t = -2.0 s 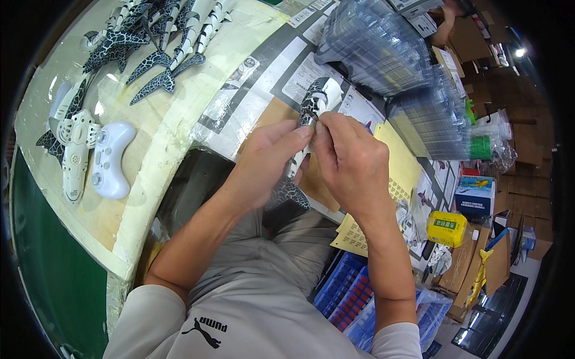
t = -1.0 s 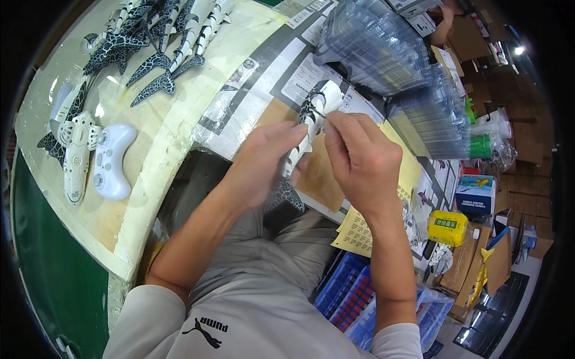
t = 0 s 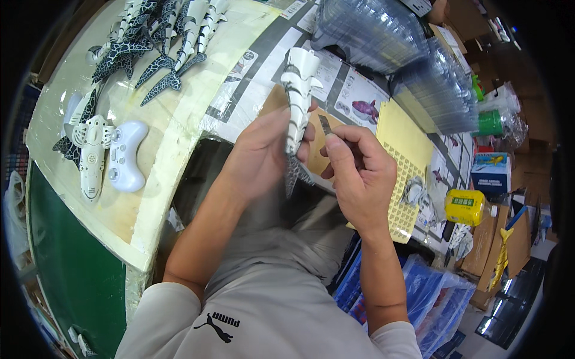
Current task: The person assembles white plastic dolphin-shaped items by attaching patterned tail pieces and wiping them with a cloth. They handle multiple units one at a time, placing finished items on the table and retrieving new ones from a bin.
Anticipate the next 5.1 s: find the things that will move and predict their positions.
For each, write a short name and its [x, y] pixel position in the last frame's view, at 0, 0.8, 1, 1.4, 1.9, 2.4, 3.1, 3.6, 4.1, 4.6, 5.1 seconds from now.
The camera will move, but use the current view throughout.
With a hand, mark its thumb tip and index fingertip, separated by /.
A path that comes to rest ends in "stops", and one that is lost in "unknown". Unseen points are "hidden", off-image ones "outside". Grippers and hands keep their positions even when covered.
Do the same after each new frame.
segmented white toy tail with patterned fin: [297, 117] [307, 134] [309, 140] [311, 142] [311, 142] [309, 141] [309, 142] [309, 142] [309, 142] [309, 141] [295, 132]
red utility knife: [332, 139] hidden hidden hidden hidden hidden hidden hidden hidden hidden [318, 170]
left hand: [282, 105]/[311, 104] [293, 125]/[317, 128] [300, 132]/[322, 138] [299, 137]/[321, 136] [298, 135]/[322, 135] [295, 130]/[320, 135] [296, 137]/[321, 138] [298, 134]/[319, 135] [297, 135]/[320, 137] [296, 130]/[321, 135] [279, 121]/[314, 124]
right hand: [333, 141]/[330, 137] [311, 175]/[315, 173] [316, 182]/[313, 176] [316, 182]/[311, 177] [317, 185]/[310, 180] [309, 188]/[308, 184] [320, 187]/[314, 179] [322, 192]/[316, 182] [321, 190]/[317, 180] [322, 192]/[315, 184] [323, 178]/[322, 170]

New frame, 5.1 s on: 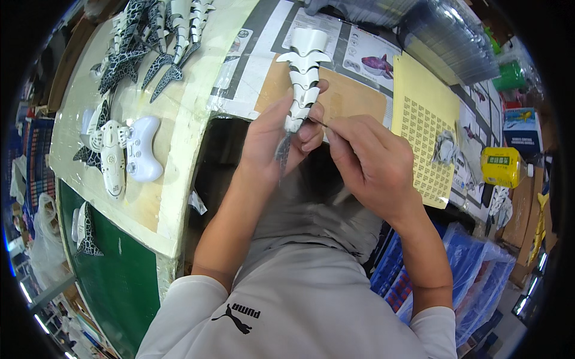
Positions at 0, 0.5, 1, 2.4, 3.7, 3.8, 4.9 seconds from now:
segmented white toy tail with patterned fin: [302, 95] [300, 96] [296, 97] [291, 93] [292, 139] [292, 138] [346, 170]
red utility knife: [329, 128] [311, 125] hidden hidden [320, 144] [322, 145] [405, 140]
dark patterned toy dolphin body: [87, 231] [87, 231] [87, 231] [87, 231] [84, 192] [81, 191] [79, 160]
left hand: [282, 87]/[321, 84] [281, 93]/[320, 84] [277, 90]/[312, 83] [272, 93]/[307, 87] [86, 206]/[76, 183] [83, 201]/[73, 182] [327, 156]/[319, 103]
right hand: [337, 136]/[333, 128] [315, 145]/[315, 135] [322, 138]/[322, 124] [328, 148]/[329, 137] [314, 106]/[305, 105] [313, 106]/[305, 104] [413, 149]/[405, 142]

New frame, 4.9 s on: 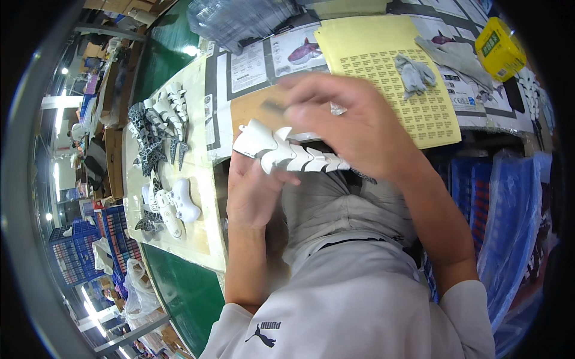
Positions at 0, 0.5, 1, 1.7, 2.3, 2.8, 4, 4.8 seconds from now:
segmented white toy tail with patterned fin: [298, 158] [277, 143] [279, 149] [277, 154] [273, 185] [280, 191] [280, 193] [274, 190]
red utility knife: [286, 112] hidden hidden hidden [294, 156] [274, 166] hidden hidden
left hand: [257, 159]/[254, 123] [262, 160]/[240, 135] [264, 168]/[237, 141] [259, 173]/[238, 138] [243, 165]/[245, 125] [263, 171]/[262, 136] [266, 177]/[268, 142] [247, 168]/[265, 141]
right hand: [298, 113]/[293, 112] [292, 166]/[285, 155] [292, 176]/[283, 171] [294, 180]/[289, 176] [294, 159]/[293, 154] [284, 167]/[279, 163] [290, 179]/[281, 175] [285, 178]/[276, 172]

